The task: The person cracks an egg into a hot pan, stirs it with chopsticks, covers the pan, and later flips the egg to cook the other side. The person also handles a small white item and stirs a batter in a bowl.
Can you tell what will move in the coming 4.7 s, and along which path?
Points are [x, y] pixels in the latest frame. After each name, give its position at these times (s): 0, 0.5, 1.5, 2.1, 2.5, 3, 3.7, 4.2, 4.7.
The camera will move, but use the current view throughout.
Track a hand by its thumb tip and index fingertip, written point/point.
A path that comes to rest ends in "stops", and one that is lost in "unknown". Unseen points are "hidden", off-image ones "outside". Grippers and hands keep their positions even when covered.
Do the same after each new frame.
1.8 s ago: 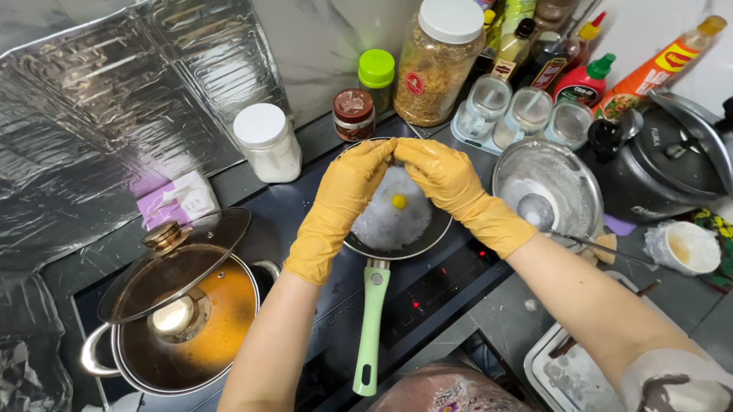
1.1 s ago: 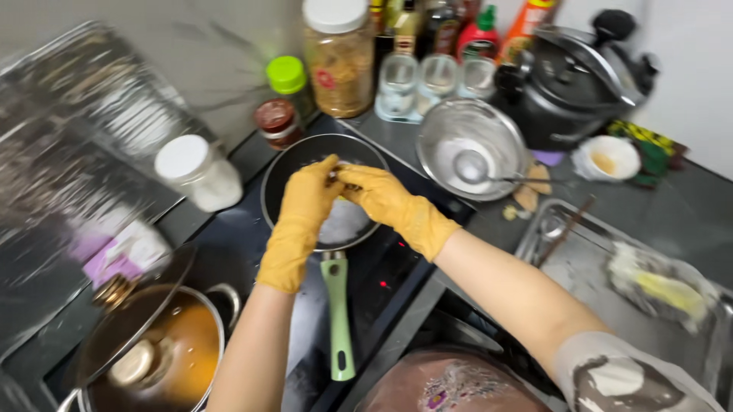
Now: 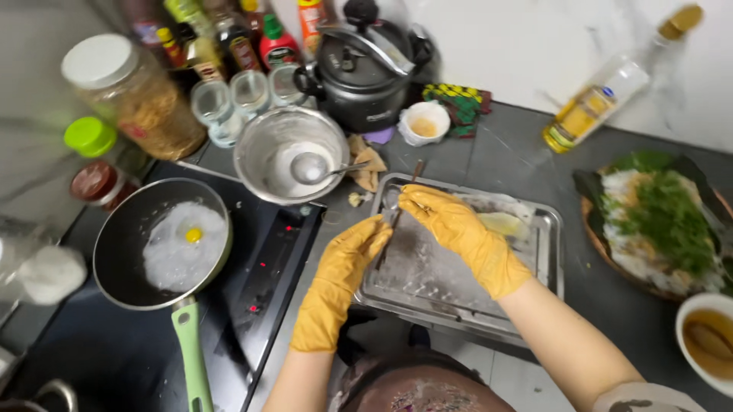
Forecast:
wooden chopstick: [399, 211] [399, 211] [399, 211] [399, 211] [397, 214] [275, 248] [149, 263] stops
left hand: [374, 229]/[378, 219] [615, 252]/[619, 243] [425, 285]/[437, 272] [275, 255]/[311, 231] [239, 258]/[277, 234] [118, 324]/[168, 279] [75, 382]/[125, 338] [88, 368]/[135, 327] [84, 369]/[132, 328]
right hand: [416, 210]/[411, 192] outside [526, 272]/[499, 279] [356, 290]/[341, 275] [397, 231]/[396, 228] [287, 235]/[273, 241] [167, 255]/[163, 257] [172, 258]/[167, 265] [170, 260]/[166, 258]

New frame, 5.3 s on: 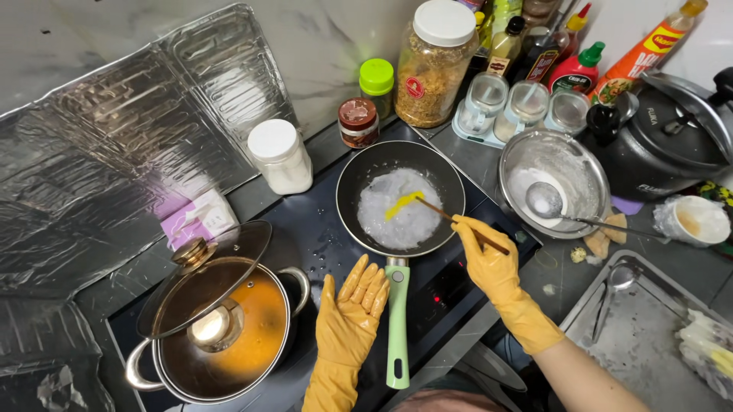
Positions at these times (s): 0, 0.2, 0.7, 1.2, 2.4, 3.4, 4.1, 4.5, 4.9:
wooden chopstick: [462, 225] [459, 230] [453, 232] [452, 229] [456, 242] [478, 228] [484, 217] [460, 208] [464, 218]
left hand: [330, 276]/[365, 261] [332, 274]/[366, 260] [330, 271]/[365, 258] [323, 275]/[358, 260] [324, 273]/[360, 258] [329, 270]/[363, 256] [332, 267]/[366, 254] [335, 261]/[376, 253] [202, 224]/[164, 233]
right hand: [461, 226]/[455, 225] [456, 229]/[449, 223] [450, 233]/[446, 230] [450, 230]/[445, 223] [457, 243]/[449, 248] [487, 229]/[474, 225] [487, 215]/[474, 216] [465, 205]/[453, 203] [474, 215]/[462, 212]

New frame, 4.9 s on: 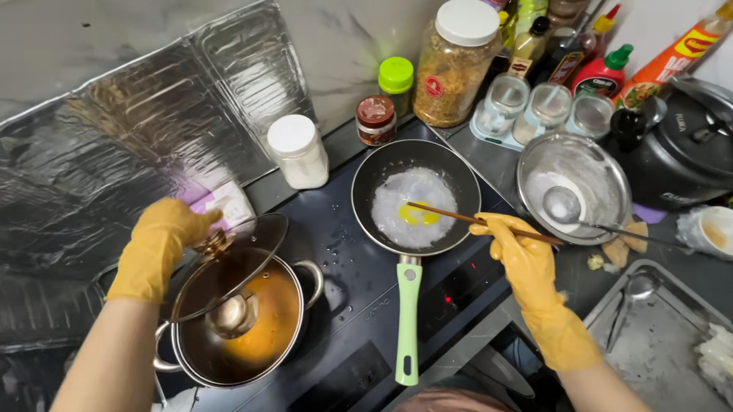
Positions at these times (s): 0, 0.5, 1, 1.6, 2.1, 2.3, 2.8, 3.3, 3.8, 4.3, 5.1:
wooden chopstick: [483, 223] [498, 230] [518, 245] [584, 246] [612, 265] [614, 266] [657, 297] [676, 310] [657, 302] stops
large glass lid with gold knob: [225, 267] [224, 267] [237, 255] [405, 201] [416, 199] stops
left hand: [222, 218]/[186, 225] [228, 223]/[195, 234] [233, 224]/[203, 239] [404, 177]/[382, 174] [432, 182]/[409, 174] [433, 181]/[411, 173] [446, 184]/[414, 166] [500, 220]/[470, 215] [525, 263]/[508, 266] [505, 274]/[534, 288] [486, 301]/[513, 311]
right hand: [493, 220]/[481, 216] [509, 229]/[493, 227] [531, 247]/[516, 242] [609, 257]/[588, 241] [641, 279]/[616, 261] [644, 277]/[616, 258] [690, 319]/[665, 295] [660, 337]/[654, 314] [670, 352]/[671, 303] [658, 318]/[658, 298] [548, 303]/[548, 297]

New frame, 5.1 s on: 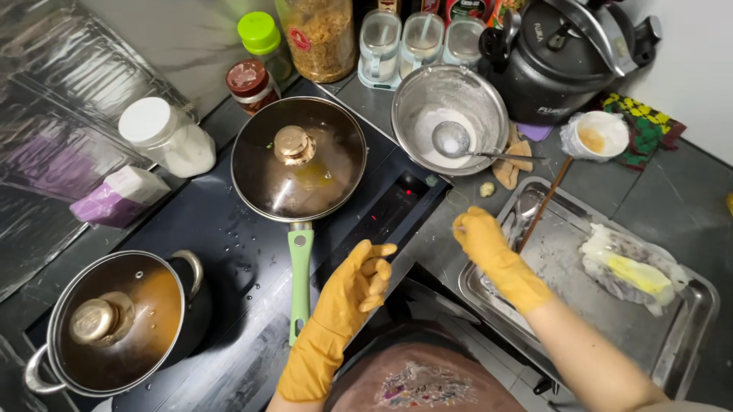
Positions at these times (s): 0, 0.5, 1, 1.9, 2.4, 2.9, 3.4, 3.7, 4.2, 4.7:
small white food scrap: [460, 228] hidden hidden [355, 281] [323, 276] [341, 269] [364, 268] [345, 277] [311, 292] [301, 296]
left hand: [362, 244]/[392, 248] [357, 248]/[381, 251] [337, 252]/[368, 256] [328, 257]/[364, 248] [321, 277]/[332, 252] [339, 268]/[339, 245] [367, 267]/[366, 252] [363, 269]/[361, 256] [326, 295]/[300, 254] [313, 288]/[294, 253]
right hand: [456, 233]/[456, 228] [417, 235]/[420, 239] [405, 260]/[412, 255] [361, 286]/[356, 267] [370, 247]/[353, 237] [377, 248]/[372, 233] [375, 269]/[374, 252] [365, 271]/[367, 267] [317, 293]/[315, 272] [302, 310]/[294, 291]

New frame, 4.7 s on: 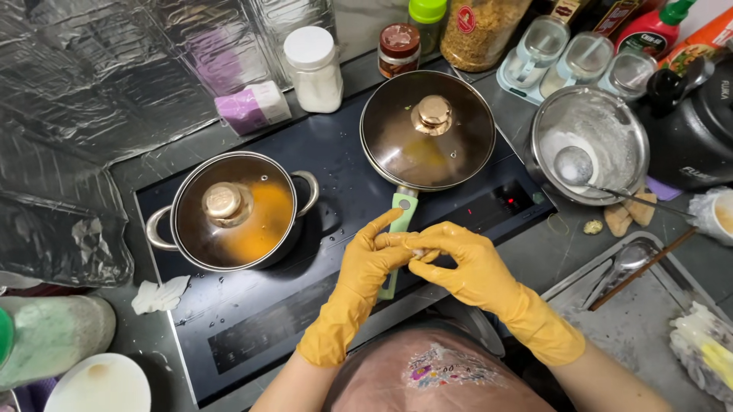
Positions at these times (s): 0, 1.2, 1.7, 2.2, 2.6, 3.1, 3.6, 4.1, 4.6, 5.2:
small white food scrap: [418, 252] hidden [441, 248] [436, 248] [433, 247] [428, 247] [441, 242] [437, 250] [440, 248] [438, 228]
left hand: [419, 250]/[401, 213] [413, 217]/[427, 216] [442, 243]/[446, 231] [433, 237]/[434, 222] [423, 246]/[425, 235] [434, 244]/[435, 233] [446, 241]/[446, 231] [440, 248]/[442, 238] [442, 246]/[445, 237] [437, 224]/[438, 216]
right hand: [411, 265]/[411, 245] [429, 238]/[430, 225] [444, 249]/[448, 233] [500, 205]/[499, 189] [480, 153]/[482, 143] [486, 159]/[483, 162] [488, 148]/[487, 141] [488, 150]/[486, 142] [485, 158]/[483, 148] [490, 191]/[485, 198]

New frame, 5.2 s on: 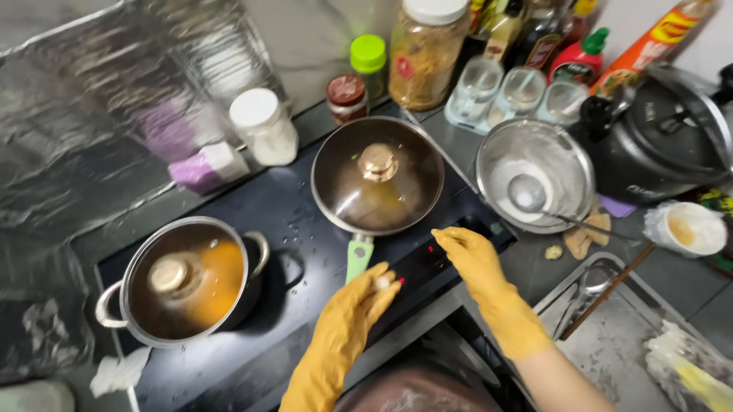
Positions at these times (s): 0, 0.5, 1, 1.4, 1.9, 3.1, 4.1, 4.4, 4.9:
small white food scrap: [381, 282] [377, 277] [364, 288] [331, 303] outside outside outside outside outside
crumpled white tissue: [120, 372] [120, 372] [120, 372] [120, 372] [120, 372] [140, 351] outside [211, 356] [286, 186]
left hand: [377, 280]/[384, 267] [362, 269]/[380, 261] [348, 280]/[369, 271] [314, 301]/[333, 286] outside/[198, 410] outside outside outside outside
right hand: [436, 235]/[433, 241] [390, 278]/[390, 265] [414, 275]/[391, 275] [390, 290]/[367, 285] outside [155, 360]/[142, 354] outside outside [294, 187]/[286, 185]

